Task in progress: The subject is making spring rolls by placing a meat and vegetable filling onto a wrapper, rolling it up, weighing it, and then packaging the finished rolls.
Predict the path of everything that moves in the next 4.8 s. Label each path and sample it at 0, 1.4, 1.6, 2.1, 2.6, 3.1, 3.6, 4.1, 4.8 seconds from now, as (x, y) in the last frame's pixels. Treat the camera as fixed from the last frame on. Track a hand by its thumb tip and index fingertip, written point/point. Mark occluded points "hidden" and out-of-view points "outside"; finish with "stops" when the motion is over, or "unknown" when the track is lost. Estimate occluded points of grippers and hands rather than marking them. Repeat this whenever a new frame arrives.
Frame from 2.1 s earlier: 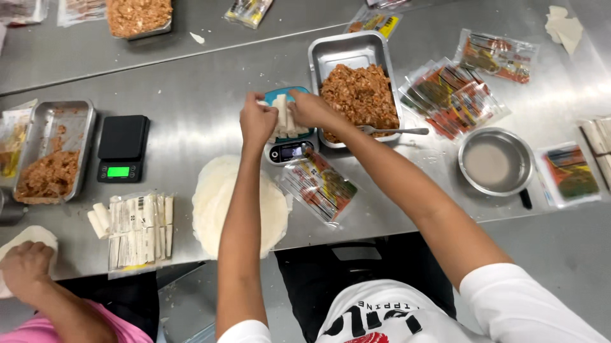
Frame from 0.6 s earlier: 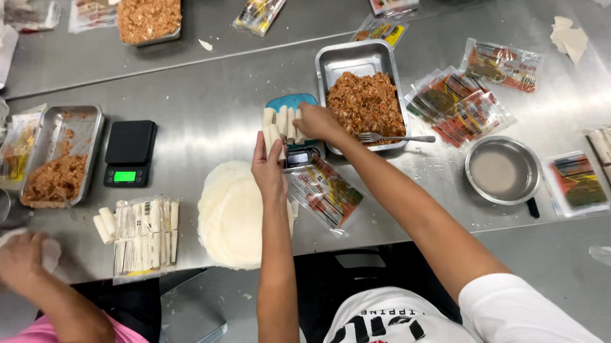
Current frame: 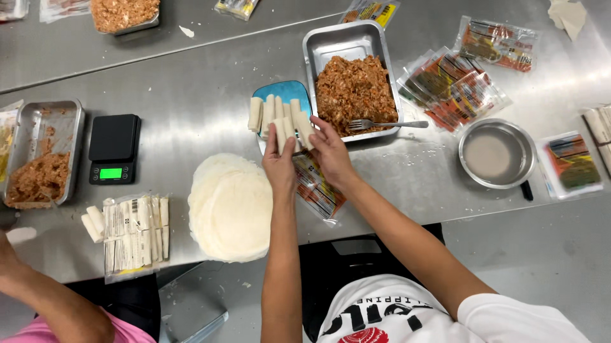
printed clear plastic bag: (318, 191) (318, 191) (318, 191) (318, 191) (335, 201) (351, 203) (339, 207) (372, 193) (391, 214)
bunch of about five spring rolls: (292, 132) (261, 149) (253, 153) (305, 152) (399, 192) (396, 229) (365, 235) (374, 205) (373, 197)
left hand: (294, 139)/(271, 124) (275, 154)/(239, 140) (270, 156)/(230, 146) (319, 158)/(282, 147) (348, 241)/(347, 224) (370, 226)/(372, 225) (360, 225)/(361, 221) (406, 243)/(408, 240) (383, 199)/(359, 188)
right hand: (310, 137)/(312, 116) (268, 103)/(274, 91) (261, 115)/(270, 95) (324, 158)/(325, 137) (401, 204)/(414, 174) (408, 239)/(401, 212) (364, 251)/(369, 221) (382, 216)/(387, 191) (365, 211)/(362, 186)

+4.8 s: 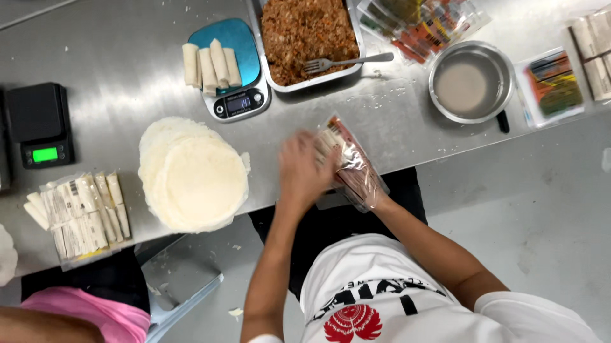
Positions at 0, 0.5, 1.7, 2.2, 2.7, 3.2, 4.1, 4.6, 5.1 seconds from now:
printed clear plastic bag: (348, 164) (291, 157) (316, 154) (323, 140) (349, 143) stops
bunch of about five spring rolls: (334, 148) (287, 140) (321, 135) (327, 117) (352, 122) stops
bunch of four spring rolls: (213, 67) (207, 55) (210, 73) (210, 73) (237, 99) (280, 146) (291, 154) (302, 145) (273, 149)
pair of spring rolls: hidden hidden hidden hidden hidden (258, 154) (272, 150) stops
left hand: (340, 148)/(315, 140) (232, 54)/(205, 44) (325, 165)/(321, 154) (337, 203)/(349, 192) (259, 110)/(232, 87) (264, 159)/(235, 140) (300, 169)/(276, 147) (304, 153)/(279, 137) (280, 157)/(244, 145)
right hand: (321, 165)/(318, 137) (338, 201)/(329, 195) (325, 199)/(327, 202) (305, 159)/(298, 131) (334, 162)/(326, 133) (283, 151)/(286, 127) (303, 159)/(293, 148) (309, 155)/(309, 130) (292, 156)/(294, 132)

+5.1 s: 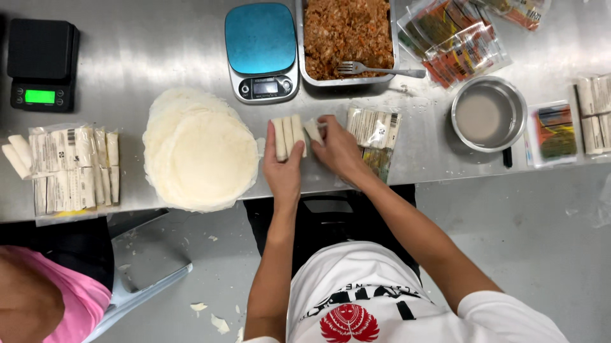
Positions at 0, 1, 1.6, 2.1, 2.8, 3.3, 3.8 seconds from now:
bunch of four spring rolls: (290, 135) (353, 194) (373, 161) (379, 160) (379, 160) (379, 160) (378, 154)
pair of spring rolls: (290, 136) (290, 136) (290, 136) (295, 141) (369, 209) (379, 189) (365, 153)
left hand: (302, 143)/(268, 123) (364, 201)/(343, 178) (381, 176)/(385, 168) (295, 144)/(280, 131) (347, 188)/(336, 166) (373, 191)/(375, 188) (376, 178)/(388, 165)
right hand: (310, 145)/(317, 122) (379, 186)/(382, 186) (385, 187)/(388, 185) (308, 147)/(303, 135) (365, 221)/(369, 196) (376, 204)/(386, 182) (376, 187)/(387, 162)

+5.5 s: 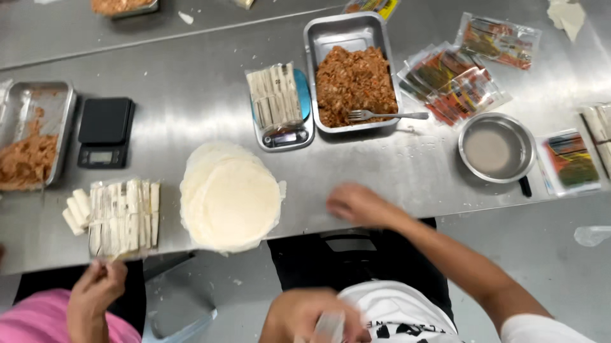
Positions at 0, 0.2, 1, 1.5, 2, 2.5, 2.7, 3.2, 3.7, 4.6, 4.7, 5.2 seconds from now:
printed clear plastic bag: (275, 98) (271, 97) outside outside hidden hidden hidden outside stops
bunch of about five spring rolls: (271, 82) (267, 80) outside outside hidden hidden hidden hidden hidden hidden hidden hidden
bunch of four spring rolls: (284, 111) (279, 109) outside outside hidden hidden hidden hidden hidden hidden hidden hidden
thin stack of round wrappers: (237, 203) (237, 203) (237, 203) (237, 203) (234, 200) (223, 203) (303, 183) (337, 205) (334, 207) (346, 219) (346, 220) (574, 210)
single round wrapper: hidden hidden hidden hidden hidden hidden hidden hidden (366, 202) (366, 168) (366, 168) (365, 178)
left hand: (93, 264)/(96, 265) (361, 298)/(357, 296) (389, 265)/(386, 268) (384, 263)/(382, 262) (264, 204)/(257, 197) (209, 201)/(213, 200) (304, 230)/(303, 226) (373, 226)/(358, 212) (337, 209)/(338, 205) (335, 209)/(334, 204) (336, 207)/(333, 198) (352, 162)/(340, 160)
right hand: (330, 203)/(330, 205) (289, 135)/(286, 116) outside outside (420, 180)/(407, 172) (356, 216)/(346, 211) (364, 171)/(339, 177) (368, 213)/(366, 212) (374, 196)/(375, 198) (373, 210)/(364, 203) (377, 206)/(368, 200) outside

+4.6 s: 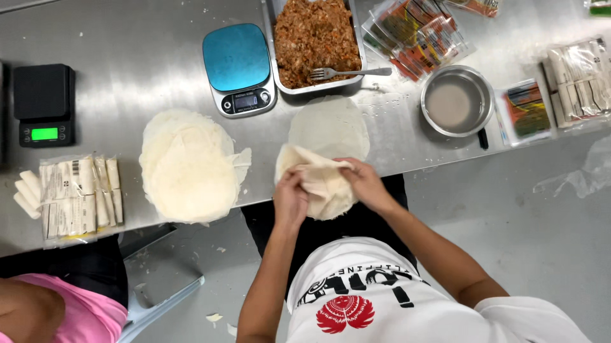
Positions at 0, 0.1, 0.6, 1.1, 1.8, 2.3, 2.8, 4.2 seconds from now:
thin stack of round wrappers: (315, 181) (315, 182) (519, 156) (308, 153) (307, 165) (313, 153) (317, 155) (329, 146)
single round wrapper: (329, 129) (329, 129) (330, 138) (213, 176) (206, 180) hidden hidden hidden
single round wrapper: hidden hidden hidden hidden (319, 159) (206, 175) (200, 175) (200, 175)
left hand: (303, 172)/(302, 168) (303, 170)/(300, 162) (315, 123)/(304, 122) (236, 193)/(209, 190) (316, 156)/(307, 148) (183, 177)/(170, 181) (315, 157)/(316, 152) (297, 128)/(299, 129)
right hand: (339, 170)/(330, 164) (342, 166)/(334, 161) (563, 140)/(556, 176) (347, 142)/(340, 136) (323, 161)/(322, 153) (331, 137)/(339, 142) (348, 164)/(345, 148) (336, 124)/(333, 127)

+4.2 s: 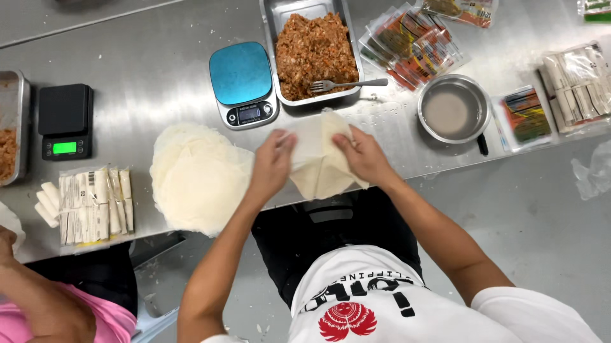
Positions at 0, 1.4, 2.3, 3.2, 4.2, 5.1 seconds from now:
thin stack of round wrappers: (327, 157) (327, 155) (314, 177) (362, 126) (296, 166) (319, 159)
single round wrapper: (302, 145) (206, 189) (204, 188) hidden hidden hidden
single round wrapper: hidden hidden (316, 171) (171, 229) (202, 189) (202, 189)
left hand: (297, 141)/(299, 142) (221, 183)/(192, 176) (323, 161)/(302, 139) (124, 240)/(135, 224) (310, 170)/(305, 168) (226, 179)/(199, 166)
right hand: (334, 136)/(332, 139) (329, 158)/(331, 137) (340, 142)/(337, 140) (365, 119)/(361, 112) (318, 160)/(318, 158) (348, 146)/(349, 144)

